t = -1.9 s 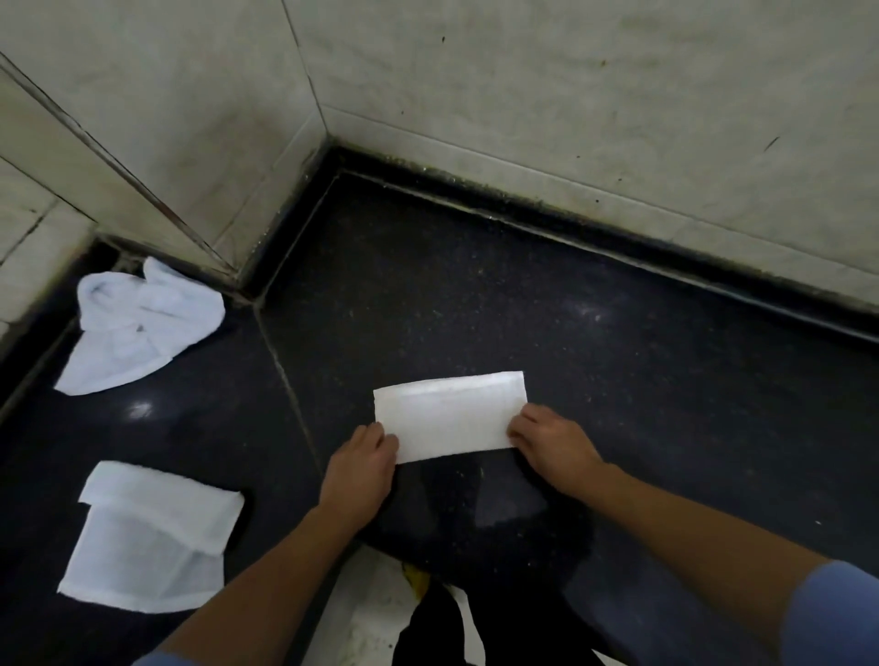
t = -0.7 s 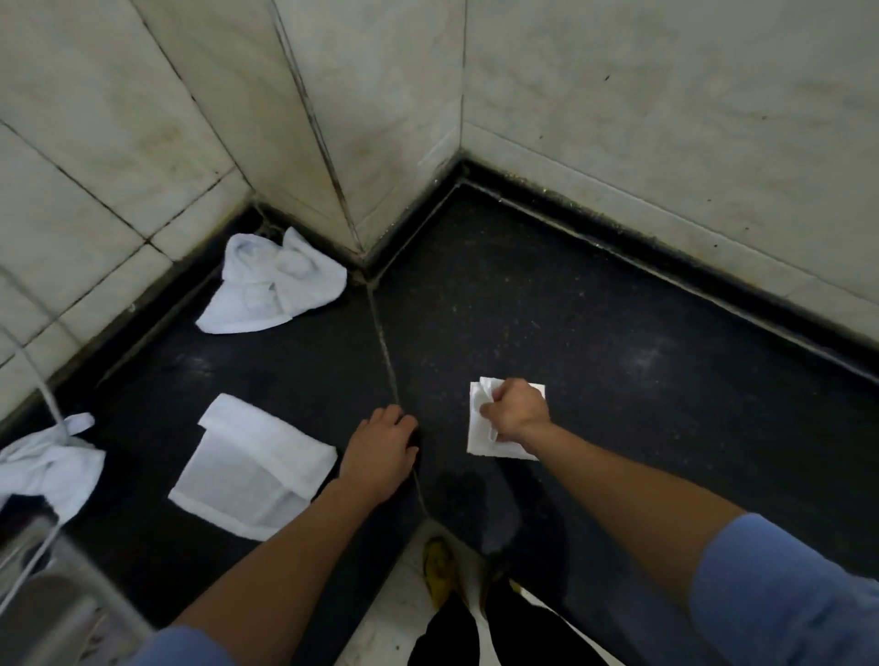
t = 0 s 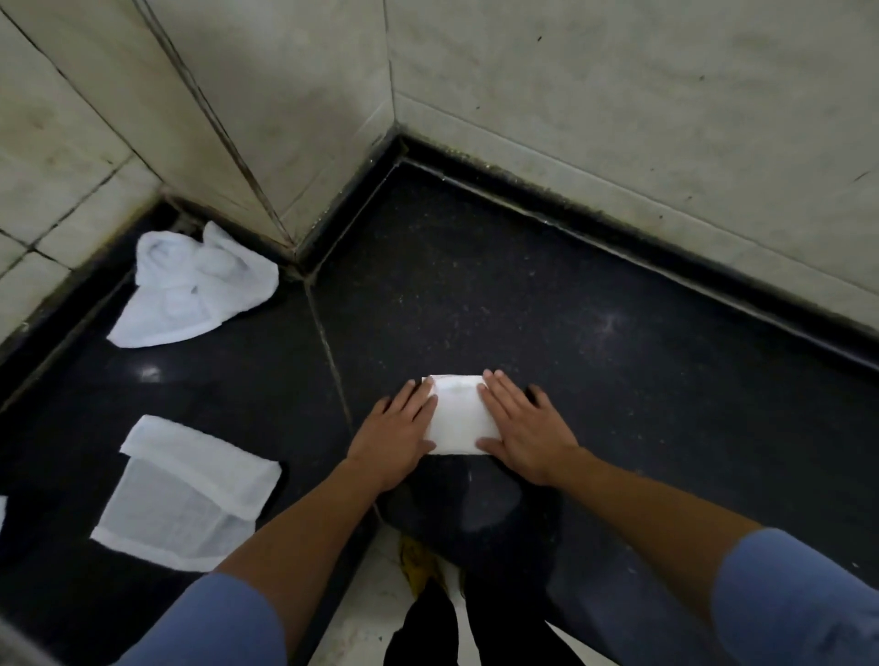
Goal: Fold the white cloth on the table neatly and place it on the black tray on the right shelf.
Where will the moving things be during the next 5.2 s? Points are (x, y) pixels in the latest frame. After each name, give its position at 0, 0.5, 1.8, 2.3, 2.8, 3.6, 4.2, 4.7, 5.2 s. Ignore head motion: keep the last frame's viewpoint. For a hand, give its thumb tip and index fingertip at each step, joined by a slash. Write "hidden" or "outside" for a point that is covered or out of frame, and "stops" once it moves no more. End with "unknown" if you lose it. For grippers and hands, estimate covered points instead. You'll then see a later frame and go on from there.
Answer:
white square cloth: (460, 415) (457, 422) outside outside hidden outside outside outside hidden
left hand: (433, 437)/(434, 388) (383, 469)/(378, 433) outside outside outside outside outside outside outside
right hand: (480, 435)/(486, 382) (457, 397)/(460, 376) outside outside unknown

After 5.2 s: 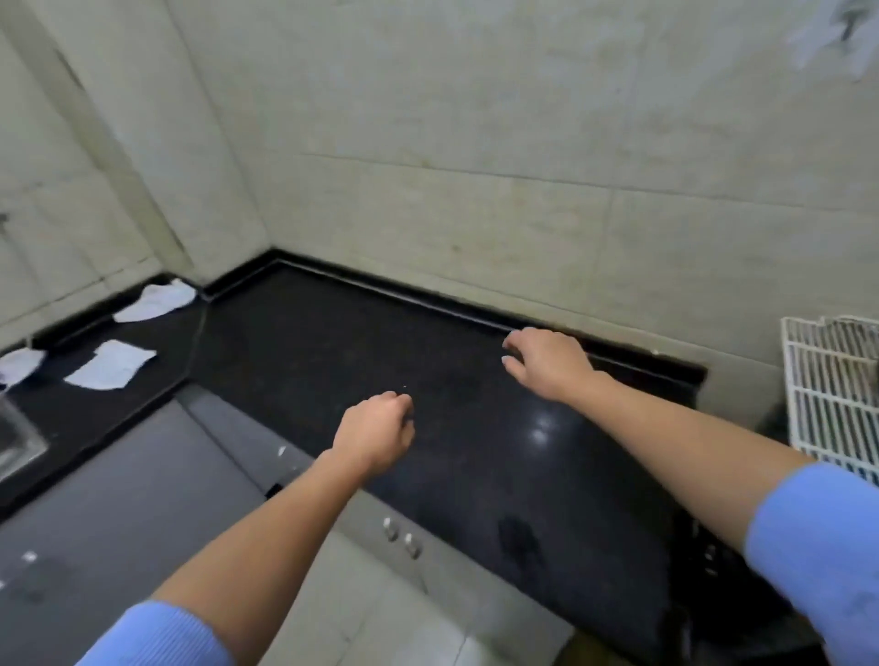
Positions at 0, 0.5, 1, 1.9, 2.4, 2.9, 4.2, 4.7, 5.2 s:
white square cloth: (110, 365) (110, 365) (110, 365) (110, 365) (99, 371) (109, 371) (116, 371) (118, 365) (127, 370)
left hand: (410, 418)/(408, 414) (153, 472)/(156, 464) (14, 450)/(16, 448) (33, 388)/(33, 392) (71, 381)/(77, 384) (82, 394)/(89, 397) (104, 394)/(110, 393) (62, 384)/(64, 380) (69, 382)/(71, 380)
right hand: (504, 354)/(505, 344) (242, 391)/(246, 381) (122, 376)/(125, 372) (106, 354)/(112, 354) (115, 366)/(123, 361) (151, 345)/(154, 346) (160, 356)/(158, 360) (148, 342)/(148, 341) (150, 339)/(156, 336)

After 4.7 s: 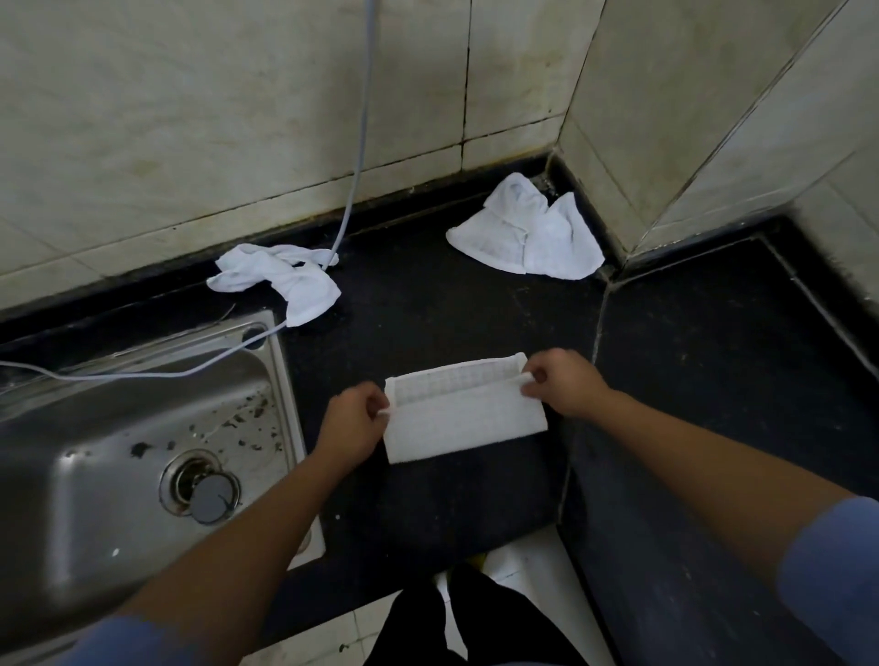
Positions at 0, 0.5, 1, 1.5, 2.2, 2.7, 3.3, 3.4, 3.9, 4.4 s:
white square cloth: (463, 409) (463, 398) (463, 399) (465, 395) (423, 404) (428, 404) (428, 408) (437, 409) (625, 615) outside
left hand: (380, 417)/(385, 411) (379, 377)/(383, 375) (382, 455)/(376, 456) (394, 426)/(399, 403) (338, 440)/(341, 421) (393, 433)/(400, 393) (297, 445)/(304, 423) (298, 440)/(304, 421) (446, 514)/(456, 489) outside
right hand: (525, 390)/(525, 384) (517, 358)/(524, 347) (535, 411)/(537, 412) (514, 374)/(523, 372) (389, 414)/(407, 400) (447, 409)/(441, 369) (421, 403)/(420, 388) (434, 408)/(433, 395) (643, 599)/(652, 583) outside

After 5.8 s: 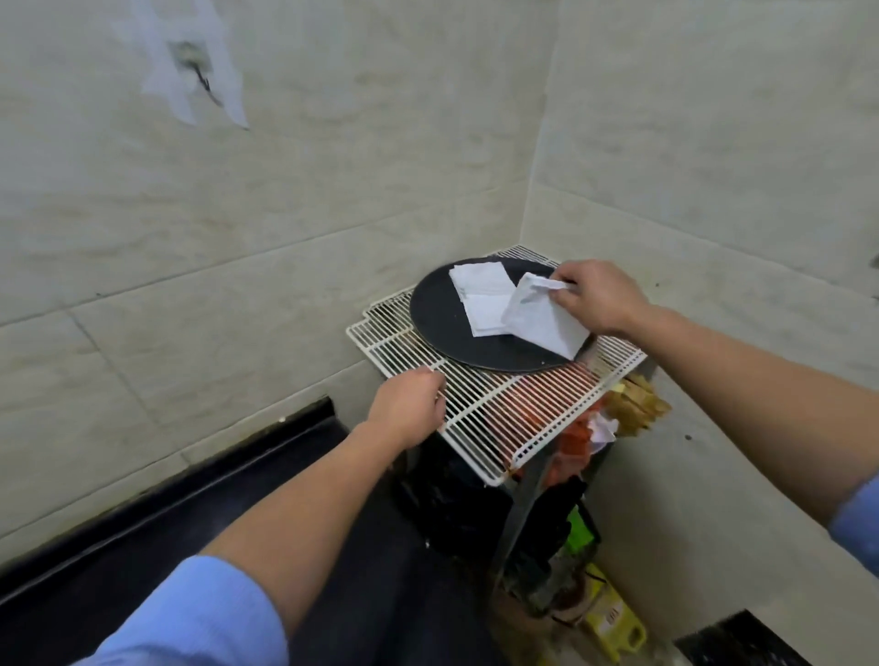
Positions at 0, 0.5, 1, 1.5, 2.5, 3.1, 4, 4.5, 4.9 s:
white square cloth: (544, 317) (509, 303) (503, 301) (514, 298) hidden hidden hidden hidden hidden
left hand: (439, 395)/(438, 392) (466, 340)/(460, 335) (459, 349)/(455, 348) (423, 372)/(416, 368) unknown
right hand: (555, 288)/(551, 286) (494, 283)/(490, 283) (480, 305)/(473, 291) (453, 310)/(449, 299) unknown

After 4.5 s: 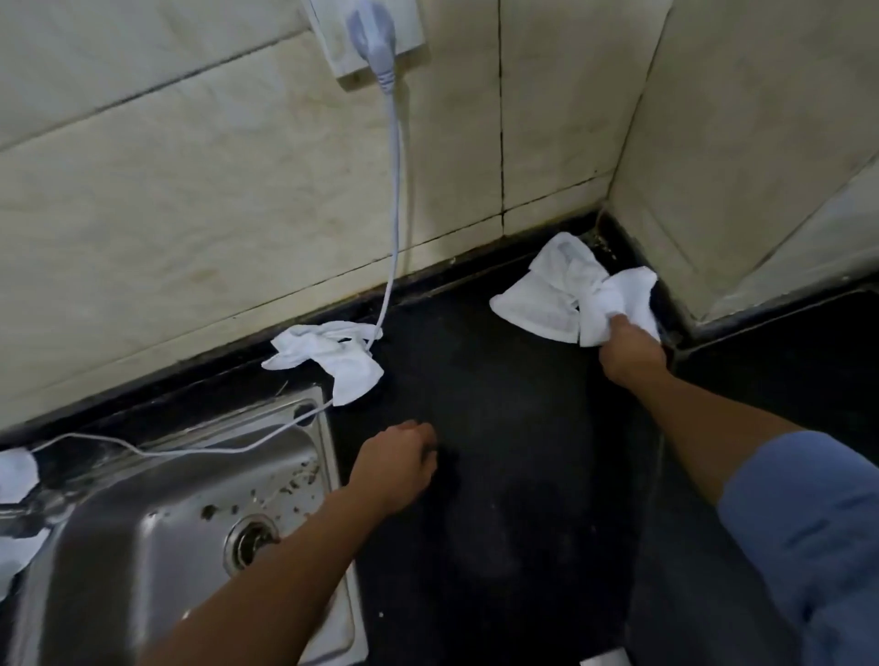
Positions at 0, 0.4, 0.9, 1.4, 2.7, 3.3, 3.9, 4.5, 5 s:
white square cloth: (621, 305) (564, 386) (509, 524) (518, 528) (486, 500) (489, 518) (490, 538) (490, 520) (486, 517)
left hand: (434, 448)/(432, 441) (425, 462)/(427, 455) (431, 513)/(432, 509) (455, 482)/(454, 488) (442, 549)/(450, 529) (448, 595)/(452, 583) (417, 566)/(424, 544) (418, 497)/(414, 498) (431, 550)/(429, 537)
right hand: (615, 343)/(617, 327) (572, 411)/(562, 396) (493, 598)/(498, 563) (560, 466)/(558, 458) (574, 542)/(572, 527) (586, 634)/(587, 622) (567, 535)/(557, 514) (555, 481)/(557, 458) (558, 519)/(578, 489)

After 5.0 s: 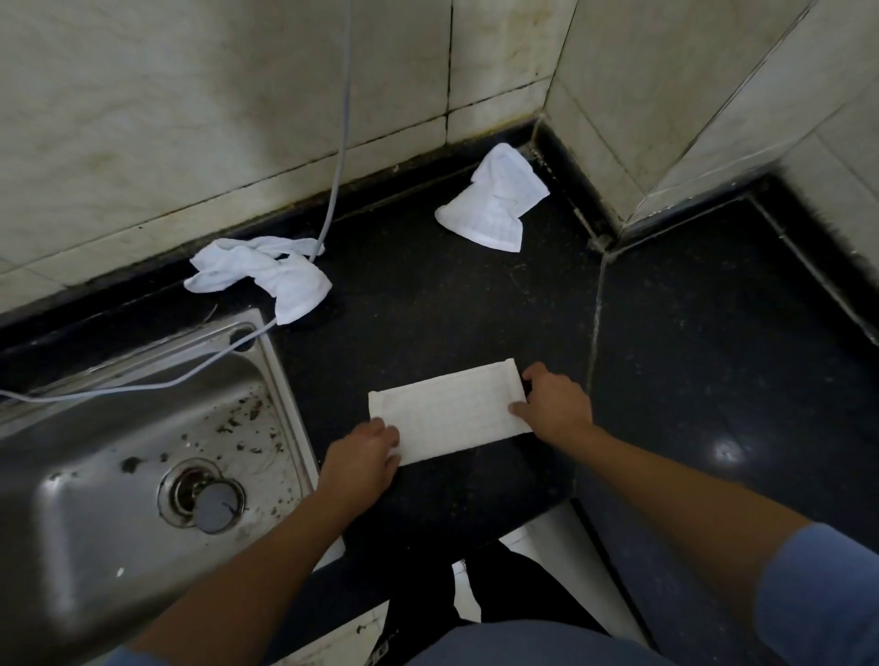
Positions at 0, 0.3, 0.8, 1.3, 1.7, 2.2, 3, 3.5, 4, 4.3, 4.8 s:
white square cloth: (449, 411) (451, 413) (405, 425) (404, 425) (411, 425) (409, 426) outside outside hidden hidden hidden
left hand: (399, 447)/(395, 438) (395, 457)/(392, 420) (325, 465)/(321, 450) (384, 448)/(386, 403) (364, 460)/(359, 422) (288, 493)/(281, 462) (558, 581)/(576, 551) outside unknown
right hand: (513, 405)/(528, 378) (516, 403)/(518, 395) (390, 431)/(394, 427) (426, 435)/(416, 390) (408, 409)/(405, 374) (403, 421)/(395, 399) outside outside unknown

